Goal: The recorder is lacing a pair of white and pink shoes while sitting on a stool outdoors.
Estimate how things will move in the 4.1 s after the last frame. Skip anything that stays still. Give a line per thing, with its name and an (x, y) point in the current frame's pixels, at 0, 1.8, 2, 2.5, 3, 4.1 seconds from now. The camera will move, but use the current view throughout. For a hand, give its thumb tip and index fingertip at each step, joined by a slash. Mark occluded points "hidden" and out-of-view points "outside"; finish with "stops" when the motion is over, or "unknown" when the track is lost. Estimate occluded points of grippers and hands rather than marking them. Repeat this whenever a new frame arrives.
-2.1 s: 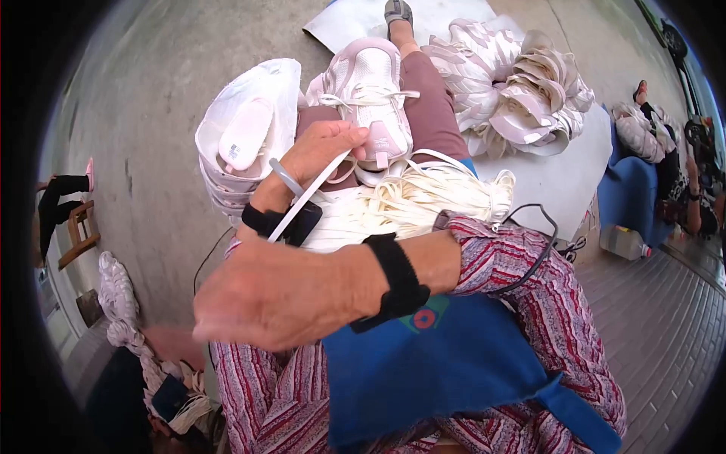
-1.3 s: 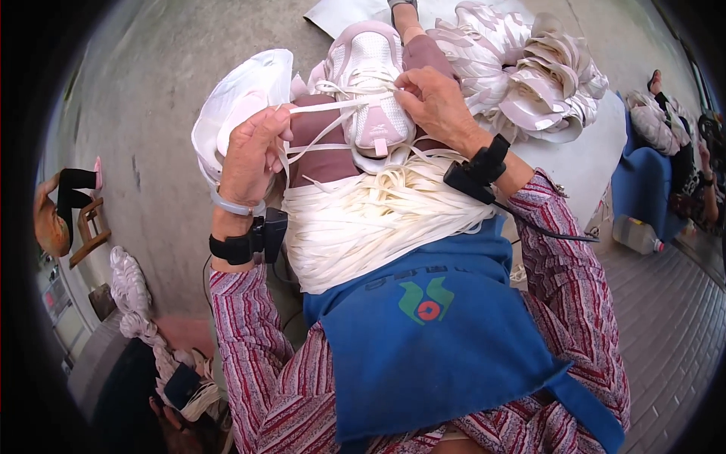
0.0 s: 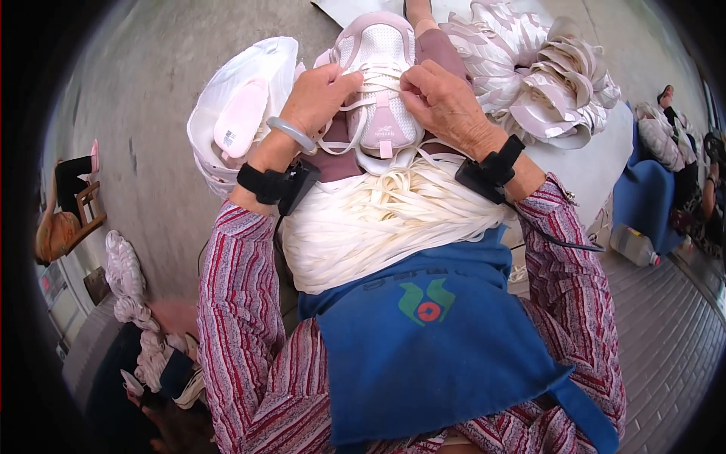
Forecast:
white and pink shoe upper: (378, 84) (376, 68) (376, 68) (376, 68) (376, 68) (366, 78)
flat white shoelace: (379, 84) (389, 68) (364, 86) (373, 85) (361, 97) (328, 99)
left hand: (356, 77)/(344, 93) (133, 123)/(137, 125) (127, 168)/(133, 162) (391, 111)/(413, 112) (309, 134)/(315, 119) (210, 114)/(231, 115)
right hand: (408, 93)/(409, 86) (617, 93)/(598, 114) (641, 83)/(623, 85) unknown

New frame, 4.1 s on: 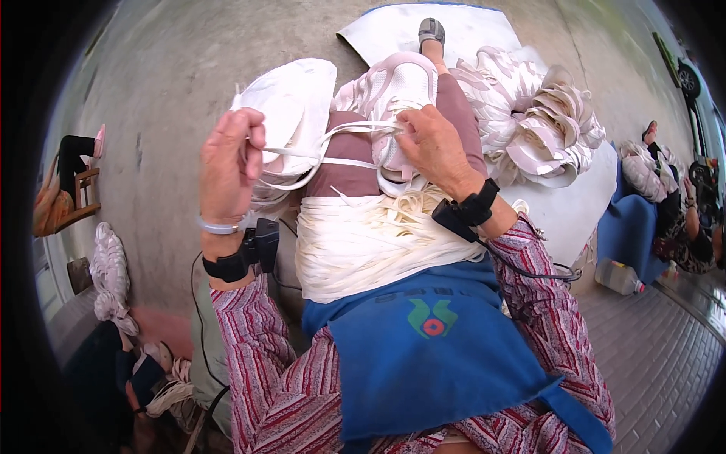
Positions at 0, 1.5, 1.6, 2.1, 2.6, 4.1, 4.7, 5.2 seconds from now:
white and pink shoe upper: (395, 113) (407, 113) stops
flat white shoelace: (357, 128) (379, 137) (397, 122) (403, 116) stops
left hand: (251, 120)/(269, 126) (323, 90)/(334, 91) (376, 112)/(379, 111) (389, 135)/(384, 131) (390, 130)/(386, 128) (384, 134)/(380, 132) (385, 135)/(381, 129) (391, 133)/(387, 130)
right hand: (402, 135)/(403, 123) (336, 221)/(334, 210) (376, 198)/(375, 193) (421, 161)/(418, 177) (422, 164)/(412, 174) (414, 160)/(408, 172) stops

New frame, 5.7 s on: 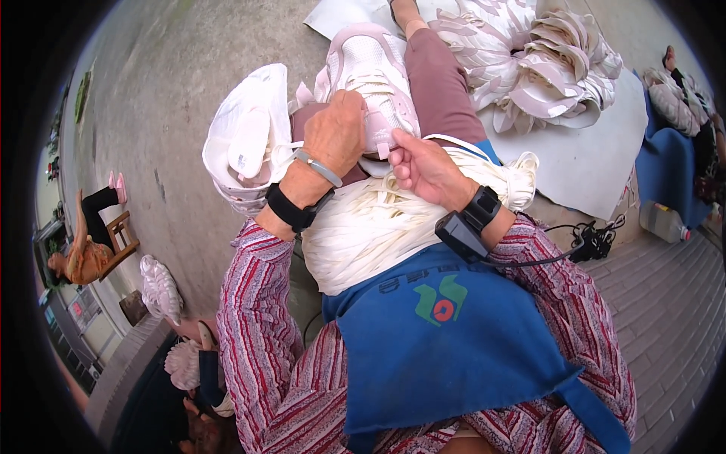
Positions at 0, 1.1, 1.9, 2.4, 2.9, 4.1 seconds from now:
white and pink shoe upper: (371, 86) (364, 88) (363, 88) (365, 91) (362, 95) (319, 127)
flat white shoelace: (370, 85) (357, 105) (357, 108) (363, 105) (365, 107) (387, 98)
left hand: (362, 113)/(357, 108) (382, 144)/(394, 148) (367, 131)/(386, 131) (367, 127)/(384, 127) (400, 183)/(408, 197) (436, 307)/(442, 291)
right hand: (396, 132)/(393, 149) (394, 105)/(395, 104) (391, 108)/(389, 103) (418, 103)/(418, 95) (405, 110)/(412, 106) (535, 59)/(529, 62)

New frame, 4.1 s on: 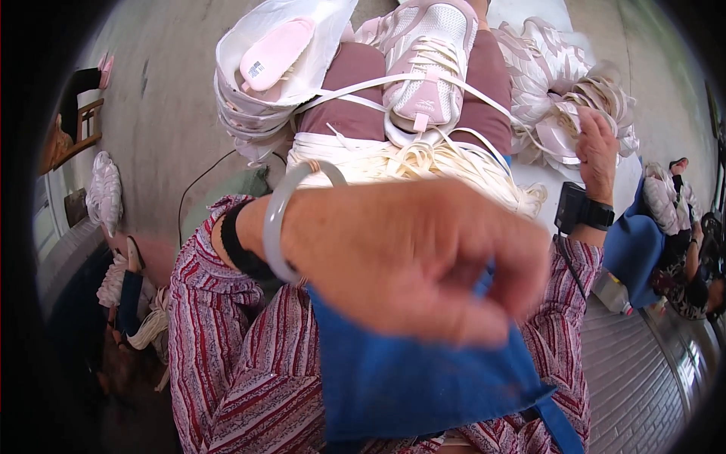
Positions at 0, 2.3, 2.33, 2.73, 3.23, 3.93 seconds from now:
white and pink shoe upper: (429, 66) (416, 46) (418, 46) (421, 49) (426, 51) (428, 50)
left hand: (486, 312)/(495, 296) (419, 75)/(418, 67) (421, 74)/(419, 66) (418, 81)/(411, 73) (419, 76)/(413, 68) (420, 69)/(426, 62)
right hand: (584, 112)/(577, 111) (445, 93)/(445, 84) (446, 91)/(446, 82) (447, 80)/(443, 83) (447, 86)/(447, 77) (456, 71)/(466, 69)

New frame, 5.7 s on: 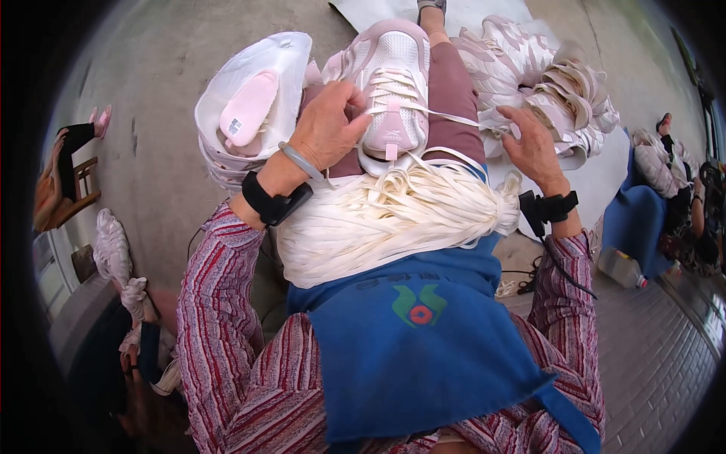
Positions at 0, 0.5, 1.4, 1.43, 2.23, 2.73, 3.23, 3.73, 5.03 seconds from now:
white and pink shoe upper: (392, 91) (375, 105) (382, 98) (382, 98) (382, 98) (382, 98) (382, 98) (387, 90) (392, 93)
flat white shoelace: (397, 102) (400, 118) (382, 101) (382, 103) (383, 105) (383, 107) (384, 107) (391, 101) (400, 104)
left hand: (370, 118)/(361, 107) (373, 129)/(370, 125) (231, 89)/(240, 105) (211, 90)/(224, 102) (306, 96)/(310, 99) (346, 138)/(334, 139) (354, 132)/(340, 134) (374, 127)/(357, 129) (393, 140)/(375, 131)
right hand: (505, 133)/(503, 116) (458, 135)/(455, 115) (462, 110)/(469, 110) (461, 110)/(469, 110) (433, 139)/(446, 132) (443, 149)/(452, 141) (424, 140)/(442, 138) (413, 138)/(436, 134) (420, 145)/(437, 138)

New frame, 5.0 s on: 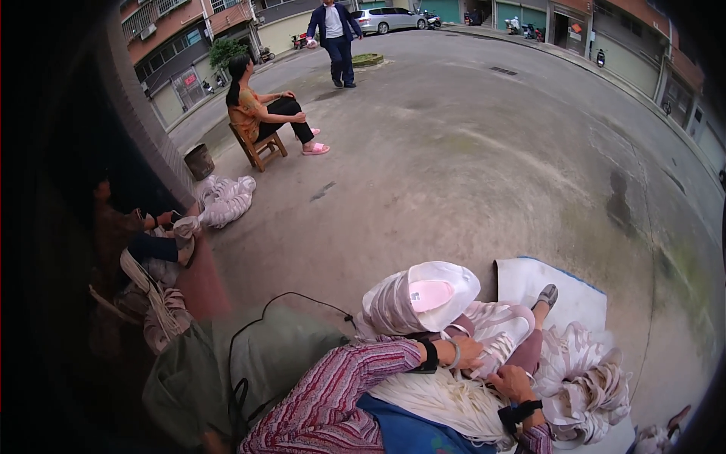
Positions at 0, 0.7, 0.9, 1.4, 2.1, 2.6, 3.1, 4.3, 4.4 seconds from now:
left hand: (480, 364)/(473, 353) (481, 364)/(473, 355) (479, 361)/(468, 358) (464, 319)/(468, 318) (470, 344)/(464, 346) (479, 351)/(472, 339) (477, 334)/(468, 334) (474, 343)/(466, 345) (471, 339)/(462, 342)
right hand: (491, 376)/(501, 379) (491, 375)/(501, 380) (494, 376)/(503, 379) (511, 377)/(511, 380) (509, 372)/(506, 374) (492, 374)/(503, 366) (500, 368)/(507, 368) (505, 371)/(507, 368) (516, 365)/(518, 363)

